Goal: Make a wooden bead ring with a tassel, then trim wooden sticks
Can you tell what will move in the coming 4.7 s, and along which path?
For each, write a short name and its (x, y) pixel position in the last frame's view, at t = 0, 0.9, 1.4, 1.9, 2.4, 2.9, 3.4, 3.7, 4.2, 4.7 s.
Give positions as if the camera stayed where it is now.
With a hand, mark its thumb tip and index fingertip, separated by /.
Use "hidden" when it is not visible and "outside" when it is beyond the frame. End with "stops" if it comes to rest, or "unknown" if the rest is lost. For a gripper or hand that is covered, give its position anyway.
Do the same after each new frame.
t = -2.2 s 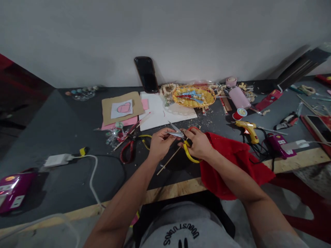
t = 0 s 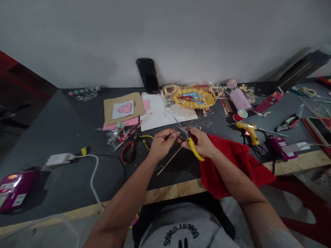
scissors with yellow and red handles: (188, 137) (194, 132) (193, 132) (187, 137) (186, 136) (187, 137) (186, 137) (187, 137) (187, 137) (192, 131)
short wooden stick: (174, 134) (181, 142) (178, 140) (166, 142) (168, 142) (168, 142) (168, 142) (169, 141) (169, 142) (163, 140)
left hand: (178, 133)/(179, 137) (185, 141)/(185, 142) (183, 138)/(184, 138) (174, 131)/(170, 130) (174, 136)/(167, 130) (174, 139)/(167, 131) (174, 137)/(167, 132) (174, 137)/(166, 132) (175, 138)/(166, 133) (173, 132)/(166, 130)
right hand: (181, 146)/(181, 132) (187, 137)/(186, 130) (185, 138)/(184, 131) (182, 142)/(183, 133) (184, 140)/(183, 129) (183, 141)/(182, 130) (183, 141)/(182, 130) (184, 142)/(182, 131) (182, 142)/(182, 130) (185, 135)/(188, 126)

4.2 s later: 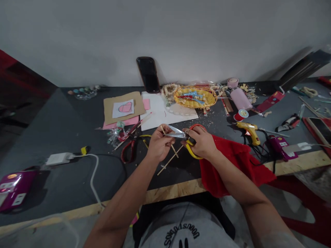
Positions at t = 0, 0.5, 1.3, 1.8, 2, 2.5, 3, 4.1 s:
scissors with yellow and red handles: (187, 136) (192, 131) (203, 124) (216, 136) (219, 146) (221, 143) (204, 127) (183, 144)
short wooden stick: (170, 142) (163, 140) (160, 129) (162, 145) (164, 149) (149, 161) (168, 140) (164, 146)
left hand: (175, 138)/(167, 133) (174, 131)/(167, 130) (163, 131)/(167, 129) (164, 146)/(167, 141) (168, 148)/(168, 142) (169, 151)/(172, 144) (173, 138)/(175, 134) (172, 142)/(174, 144)
right hand: (183, 142)/(182, 130) (186, 135)/(189, 125) (195, 126)/(200, 116) (209, 138)/(212, 128) (216, 147)/(215, 138) (219, 140)/(215, 136) (194, 135)/(199, 123) (181, 152)/(180, 137)

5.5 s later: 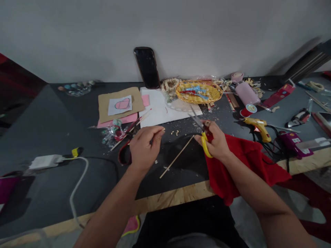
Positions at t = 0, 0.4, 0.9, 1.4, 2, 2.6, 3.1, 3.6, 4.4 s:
scissors with yellow and red handles: (203, 130) (203, 129) (203, 129) (201, 127) (201, 128) (201, 129) (192, 137) stops
short wooden stick: (156, 134) (158, 137) (140, 146) stops
left hand: (163, 133)/(165, 131) (162, 138)/(162, 139) (169, 133)/(171, 130) (175, 130)/(176, 131) (176, 133)/(180, 135) (178, 132)/(176, 131) (180, 135)/(171, 129) (180, 136)/(169, 129) (180, 135)/(165, 123)
right hand: (194, 138)/(197, 125) (195, 136)/(198, 124) (194, 134)/(198, 121) (195, 133)/(197, 122) (194, 134)/(197, 121) (194, 136)/(196, 123) (189, 145)/(189, 131) (189, 146)/(188, 131) (190, 142)/(190, 131)

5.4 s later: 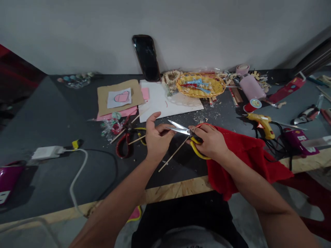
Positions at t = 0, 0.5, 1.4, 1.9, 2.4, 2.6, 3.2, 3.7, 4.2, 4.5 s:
scissors with yellow and red handles: (191, 134) (197, 127) (198, 128) (192, 133) stops
left hand: (177, 129)/(161, 115) (175, 128)/(170, 121) (176, 128)/(178, 129) (177, 126)/(175, 125) (178, 127)/(176, 126) (177, 127)/(176, 128) (176, 128)/(178, 127) (177, 128)/(177, 127) (177, 129)/(177, 129) (178, 129)/(177, 130)
right hand: (188, 141)/(188, 127) (191, 134)/(195, 122) (191, 133)/(194, 122) (187, 141)/(188, 126) (187, 142)/(188, 127) stops

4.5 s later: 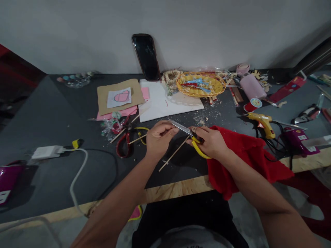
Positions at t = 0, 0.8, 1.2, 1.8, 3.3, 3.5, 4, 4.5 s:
scissors with yellow and red handles: (192, 134) (193, 134) (194, 133) (192, 133) (200, 127) stops
short wooden stick: (138, 139) (138, 139) (138, 139) (138, 139) (138, 139) (138, 139) (138, 139) (147, 135)
left hand: (178, 128)/(177, 130) (178, 129)/(178, 129) (178, 129)/(177, 130) (178, 129)/(177, 128) (176, 130)/(177, 130) (176, 132)/(177, 132) (176, 132)/(176, 133) (160, 126)/(162, 126)
right hand: (187, 141)/(188, 129) (187, 143)/(188, 127) (187, 142)/(188, 127) (186, 143)/(187, 127) (191, 134)/(195, 122) stops

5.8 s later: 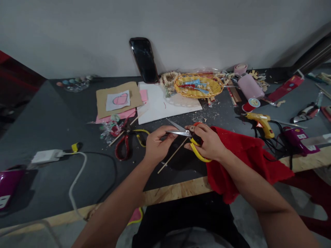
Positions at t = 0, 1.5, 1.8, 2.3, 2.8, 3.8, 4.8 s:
scissors with yellow and red handles: (190, 136) (190, 134) (195, 130) (189, 136) stops
right hand: (185, 147)/(185, 129) (187, 141)/(187, 127) (187, 140)/(189, 124) (183, 147)/(185, 127) stops

